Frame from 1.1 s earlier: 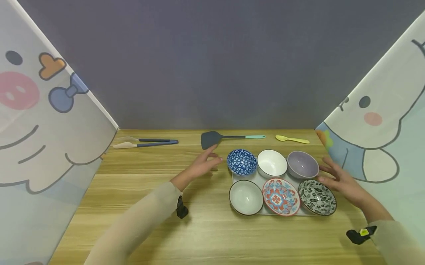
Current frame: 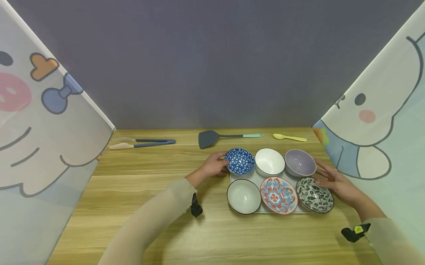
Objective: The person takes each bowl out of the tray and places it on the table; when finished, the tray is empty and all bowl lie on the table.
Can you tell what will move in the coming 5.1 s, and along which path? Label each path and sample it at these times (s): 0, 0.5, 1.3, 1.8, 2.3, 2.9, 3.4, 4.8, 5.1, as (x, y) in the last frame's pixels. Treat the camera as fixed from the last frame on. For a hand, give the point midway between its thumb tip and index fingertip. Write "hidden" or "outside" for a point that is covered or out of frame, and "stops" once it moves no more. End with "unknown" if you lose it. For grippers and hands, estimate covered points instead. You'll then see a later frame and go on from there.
blue patterned bowl: (240, 162) (240, 162) (227, 162) (214, 165) (207, 165) stops
white bowl with dark rim: (270, 162) (270, 162) (265, 162) (257, 162) (253, 162) stops
purple bowl: (300, 163) (300, 163) (295, 164) (288, 165) (284, 165) (283, 165) (280, 164) stops
left hand: (229, 159) (228, 158) (215, 158) (200, 162) (194, 163) (194, 166) (192, 165) (234, 150) (238, 155)
right hand: (320, 172) (320, 173) (316, 170) (310, 172) (307, 173) stops

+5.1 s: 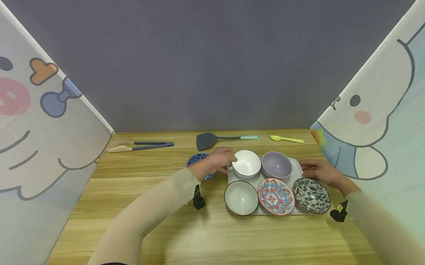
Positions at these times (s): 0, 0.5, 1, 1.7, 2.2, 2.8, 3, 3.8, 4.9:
white bowl with dark rim: (246, 163) (246, 164) (246, 164) (246, 164) (245, 157) (217, 152) (206, 152) (173, 157) (169, 168)
left hand: (235, 156) (236, 160) (236, 160) (236, 158) (233, 151) (203, 147) (190, 148) (156, 155) (152, 168)

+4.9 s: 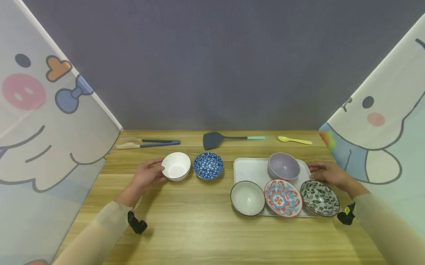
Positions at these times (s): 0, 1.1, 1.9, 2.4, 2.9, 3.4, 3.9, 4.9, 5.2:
purple bowl: (284, 166) (284, 166) (284, 166) (284, 166) (284, 166) (284, 167) (284, 167) (276, 164) (262, 159)
left hand: (160, 165) (158, 157) (238, 157) (267, 161) (274, 166) (275, 166) (275, 165) (266, 159) (250, 155)

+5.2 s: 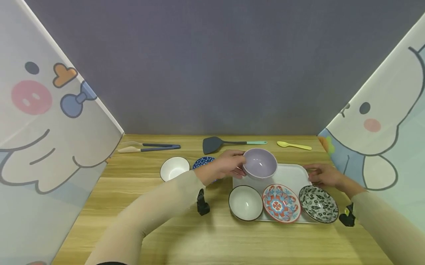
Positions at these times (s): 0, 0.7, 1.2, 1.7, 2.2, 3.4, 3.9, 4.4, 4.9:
purple bowl: (260, 163) (202, 153) (171, 156) (142, 162) (136, 170) (138, 174) stops
left hand: (247, 159) (187, 151) (154, 155) (124, 164) (117, 176) (119, 180) (112, 173) (145, 169) (190, 182)

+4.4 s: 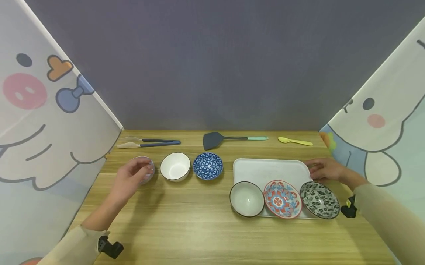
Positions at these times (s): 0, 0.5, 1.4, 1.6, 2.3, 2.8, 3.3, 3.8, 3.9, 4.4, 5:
off-white bowl with brown rim: (247, 199) (247, 199) (247, 199) (247, 198) (247, 199) (247, 199) (248, 201) (246, 200) (245, 198) (235, 198) (216, 201)
left hand: (145, 166) (191, 180) (233, 194) (236, 195) (239, 197) (237, 196) (236, 196) (234, 194) (233, 193) (222, 194) (201, 198)

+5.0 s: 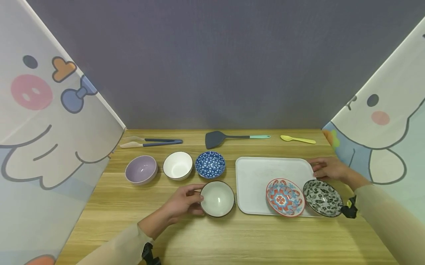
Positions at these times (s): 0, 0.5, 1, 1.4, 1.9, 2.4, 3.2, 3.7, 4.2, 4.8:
left hand: (203, 196) (200, 197) (198, 195) (196, 186) (219, 171) (252, 170) (275, 186) (277, 190) stops

